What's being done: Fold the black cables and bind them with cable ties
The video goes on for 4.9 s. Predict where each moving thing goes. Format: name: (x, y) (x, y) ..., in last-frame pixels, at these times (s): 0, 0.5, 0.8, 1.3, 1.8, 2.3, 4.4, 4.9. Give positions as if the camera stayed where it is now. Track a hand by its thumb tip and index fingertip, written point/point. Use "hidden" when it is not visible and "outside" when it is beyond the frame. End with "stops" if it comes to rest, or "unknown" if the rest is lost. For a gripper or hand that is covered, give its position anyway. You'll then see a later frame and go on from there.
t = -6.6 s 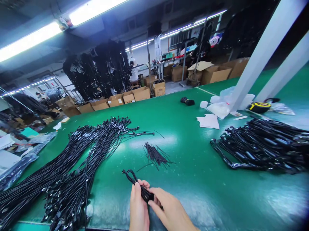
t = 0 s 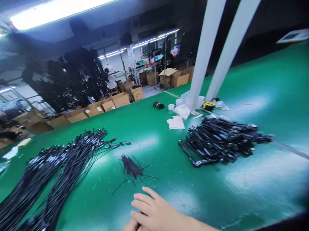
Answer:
black cable with connectors: hidden hidden hidden hidden (57, 178) (18, 117) (112, 210) outside
right hand: (140, 227)/(135, 216) (187, 159)/(183, 154) unknown

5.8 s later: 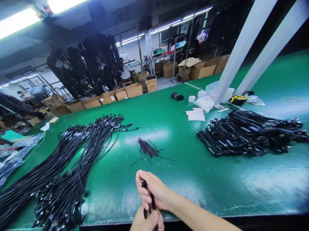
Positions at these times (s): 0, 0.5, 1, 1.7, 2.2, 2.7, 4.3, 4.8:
black cable with connectors: (149, 204) (129, 186) (130, 184) (130, 183) (127, 184) (145, 190) (153, 198) (154, 199)
left hand: (154, 207)/(161, 221) (126, 179)/(134, 180) (128, 178)/(136, 178) (124, 179)/(135, 175) (126, 181)/(133, 184) (149, 188)/(151, 195) (154, 203)/(161, 202) unknown
right hand: (137, 169)/(138, 183) (140, 202)/(130, 191) (139, 186)/(133, 190) (140, 198)/(131, 182) (139, 199)/(131, 186) (142, 184)/(142, 181) (146, 176)/(150, 184) (148, 183)/(149, 192)

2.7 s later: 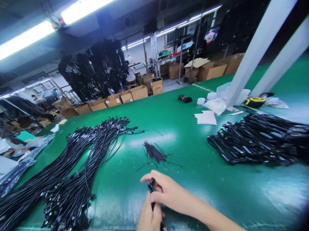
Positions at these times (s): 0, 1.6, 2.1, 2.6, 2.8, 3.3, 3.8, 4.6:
black cable with connectors: (153, 200) (161, 209) (163, 212) (163, 210) (167, 216) (137, 191) (139, 187) (152, 198)
left hand: (157, 198)/(158, 205) (163, 215)/(171, 214) unknown
right hand: (150, 193)/(150, 190) (154, 185)/(158, 194) (157, 193)/(157, 202) (151, 183)/(152, 186) (147, 183)/(150, 184) (150, 210)/(144, 202) (149, 215)/(144, 222) (157, 189)/(145, 180)

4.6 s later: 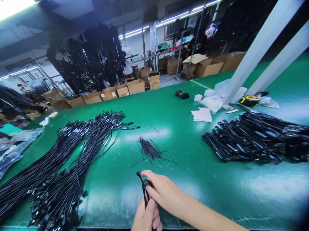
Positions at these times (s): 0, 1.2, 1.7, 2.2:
black cable with connectors: (147, 196) (159, 217) (153, 199) (148, 185)
left hand: (151, 196)/(154, 201) (157, 210)/(167, 220) unknown
right hand: (152, 187)/(140, 177) (162, 216)/(165, 206) (165, 180)/(163, 176) (177, 163)/(176, 165)

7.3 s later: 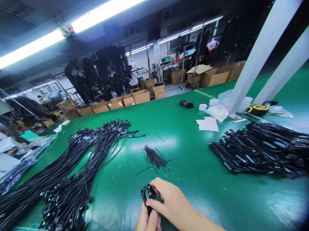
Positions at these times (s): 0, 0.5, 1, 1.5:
black cable with connectors: (149, 200) (148, 201) (153, 192) (155, 198)
black cable tie: hidden hidden (153, 192) (153, 199)
left hand: (153, 207)/(153, 198) (150, 207)/(153, 194) (148, 204)/(148, 210) (142, 203)/(144, 207)
right hand: (151, 198)/(153, 194) (153, 194)/(144, 188) (158, 183)/(162, 182) (165, 195)/(168, 193)

